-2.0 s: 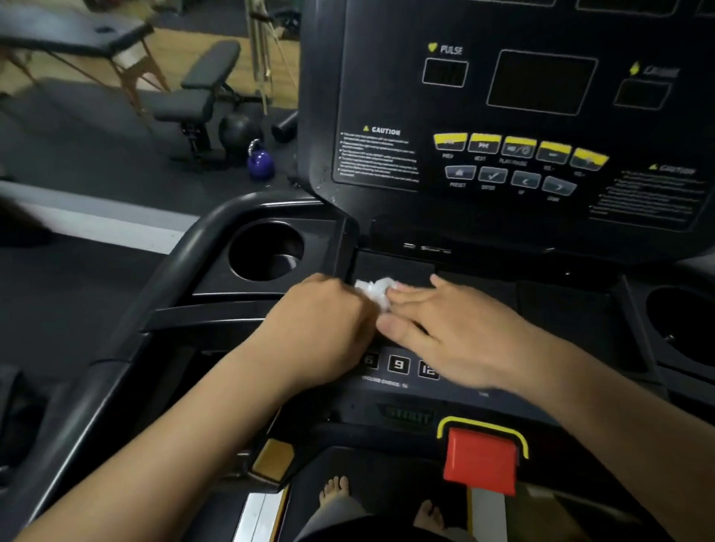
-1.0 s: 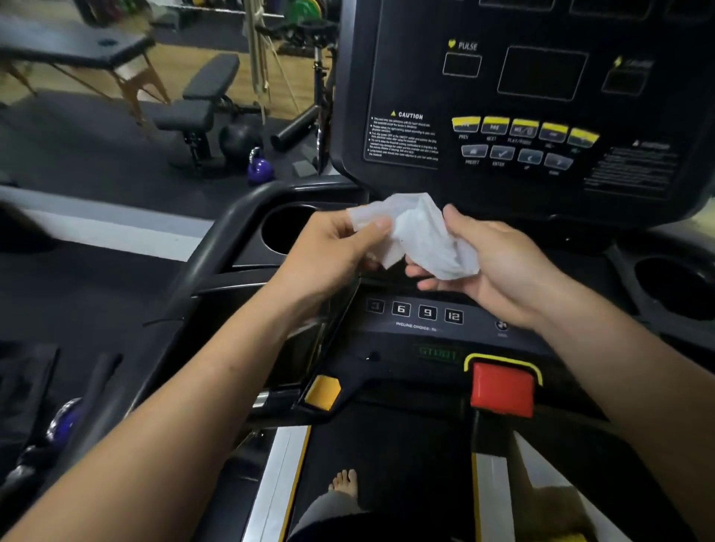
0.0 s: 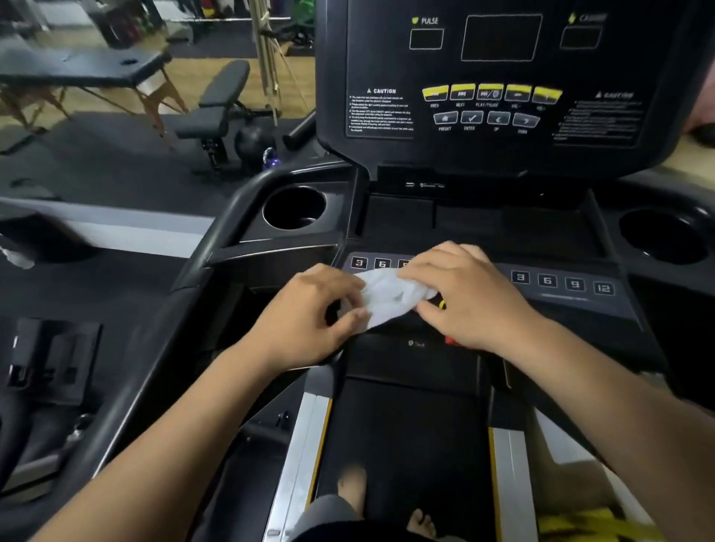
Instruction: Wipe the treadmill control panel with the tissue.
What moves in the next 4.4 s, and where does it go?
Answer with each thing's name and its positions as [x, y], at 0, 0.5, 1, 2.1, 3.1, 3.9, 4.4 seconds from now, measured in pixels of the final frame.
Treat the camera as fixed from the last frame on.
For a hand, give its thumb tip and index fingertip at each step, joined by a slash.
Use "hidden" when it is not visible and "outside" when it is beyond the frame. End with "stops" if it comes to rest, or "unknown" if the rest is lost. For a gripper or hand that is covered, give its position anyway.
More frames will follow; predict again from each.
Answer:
white tissue: [388, 295] [373, 277] [371, 263] [353, 278] [369, 261] [369, 289] [335, 282]
left hand: [361, 312]/[359, 309] [362, 312]/[366, 286] [358, 300]/[363, 276] [347, 306]/[357, 259] [363, 284]/[373, 246] [371, 382]/[356, 301] [353, 366]/[326, 278]
right hand: [415, 300]/[397, 274] [383, 289]/[391, 275] [362, 325]/[377, 268] [346, 355]/[361, 282] [395, 338]/[385, 260] [391, 393]/[377, 301] [355, 376]/[333, 285]

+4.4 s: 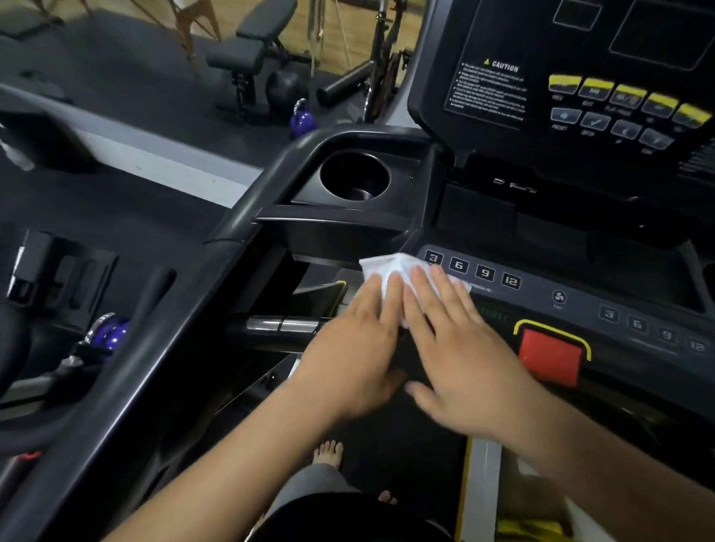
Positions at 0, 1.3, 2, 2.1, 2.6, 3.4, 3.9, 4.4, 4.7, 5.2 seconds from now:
white tissue: [404, 275] [417, 306] [510, 259] [512, 268] [442, 282] [539, 261] [613, 303] [636, 319] [651, 325] [702, 319]
left hand: [404, 368]/[396, 268] [409, 399]/[413, 306] [497, 347]/[517, 254] [494, 363]/[514, 268] [409, 376]/[425, 291] [512, 345]/[540, 256] [572, 393]/[619, 298] [570, 374]/[644, 314] [583, 375]/[651, 317] [638, 400]/[707, 318]
right hand: [406, 380]/[406, 280] [435, 413]/[430, 314] [495, 348]/[525, 259] [496, 363]/[529, 270] [430, 367]/[453, 278] [502, 349]/[553, 255] [571, 393]/[633, 300] [598, 414]/[662, 323] [608, 418]/[677, 328] [649, 411]/outside

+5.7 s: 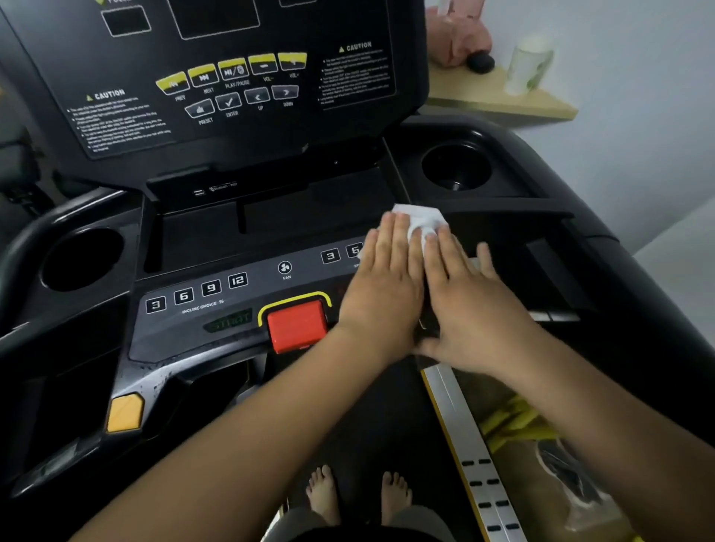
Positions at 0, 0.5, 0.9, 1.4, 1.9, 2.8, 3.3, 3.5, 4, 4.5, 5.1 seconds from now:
white tissue: [420, 224] [412, 246] [389, 249] [361, 235] [359, 260] [432, 275] [420, 279] [407, 235] [422, 234] [436, 296] [358, 261]
left hand: [427, 319]/[416, 221] [406, 324]/[409, 249] [369, 326]/[360, 270] [352, 308]/[350, 254] [380, 337]/[346, 276] [444, 363]/[418, 281] [430, 391]/[411, 299] [441, 323]/[412, 236] [457, 330]/[434, 232] [420, 379]/[405, 322] [387, 328]/[346, 270]
right hand: [397, 338]/[429, 223] [418, 326]/[413, 276] [391, 314]/[382, 273] [361, 314]/[346, 252] [388, 346]/[358, 281] [439, 350]/[437, 296] [447, 344]/[430, 284] [412, 286]/[402, 229] [436, 293]/[428, 224] [448, 367]/[445, 299] [389, 347]/[373, 261]

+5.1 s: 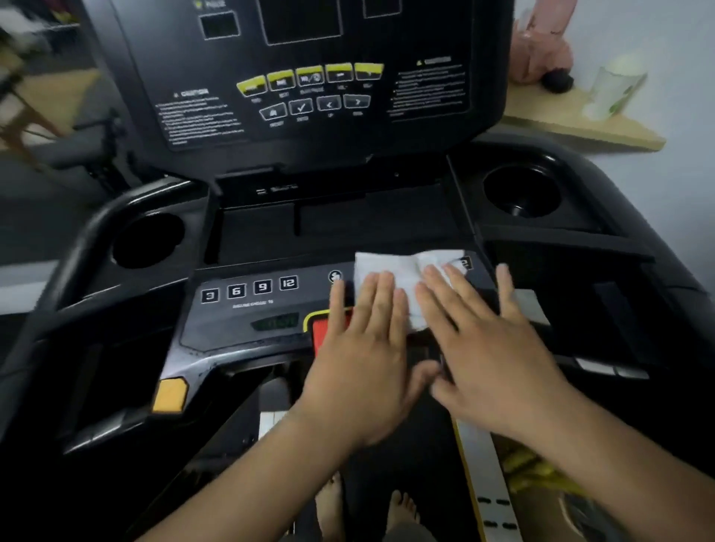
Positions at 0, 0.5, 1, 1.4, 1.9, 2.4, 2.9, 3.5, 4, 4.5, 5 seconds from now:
white tissue: [407, 279] [268, 261] [179, 287] [168, 291] [202, 282] [224, 307] [260, 281] [440, 262] [483, 281] [481, 250] [501, 285]
left hand: [431, 355]/[393, 287] [307, 334]/[269, 283] [211, 349]/[199, 295] [212, 347]/[194, 303] [219, 362]/[190, 296] [214, 390]/[208, 331] [283, 360]/[245, 278] [498, 337]/[454, 253] [534, 351]/[478, 280] [531, 353]/[486, 254] [519, 381]/[488, 300]
right hand: [428, 373]/[422, 282] [293, 362]/[268, 263] [215, 389]/[176, 290] [212, 376]/[157, 294] [248, 391]/[220, 302] [258, 425]/[236, 335] [292, 378]/[284, 298] [474, 355]/[463, 263] [514, 362]/[489, 283] [473, 304]/[482, 241] [489, 359]/[510, 277]

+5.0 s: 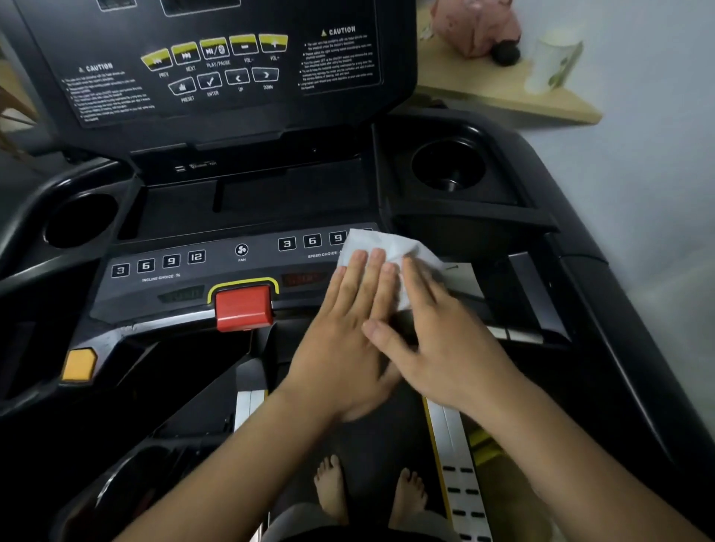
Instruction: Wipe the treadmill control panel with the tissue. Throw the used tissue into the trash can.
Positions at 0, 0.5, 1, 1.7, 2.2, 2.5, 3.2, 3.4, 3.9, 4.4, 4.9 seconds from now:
white tissue: [391, 255] [282, 245] [248, 245] [102, 288] [114, 280] [234, 242] [342, 257] [357, 235] [320, 287] outside hidden
left hand: [408, 346]/[386, 271] [304, 323]/[281, 260] [276, 319]/[248, 258] [150, 376]/[113, 308] [144, 360]/[128, 303] [257, 321]/[230, 246] [324, 319]/[325, 247] [351, 307]/[347, 236] [277, 324]/[298, 310] outside unknown
right hand: [364, 323]/[403, 247] [261, 318]/[289, 254] [238, 314]/[265, 251] [89, 367]/[115, 293] [113, 352]/[124, 281] [221, 295]/[246, 239] [331, 320]/[359, 267] [346, 280]/[378, 236] [298, 365]/[315, 314] outside unknown

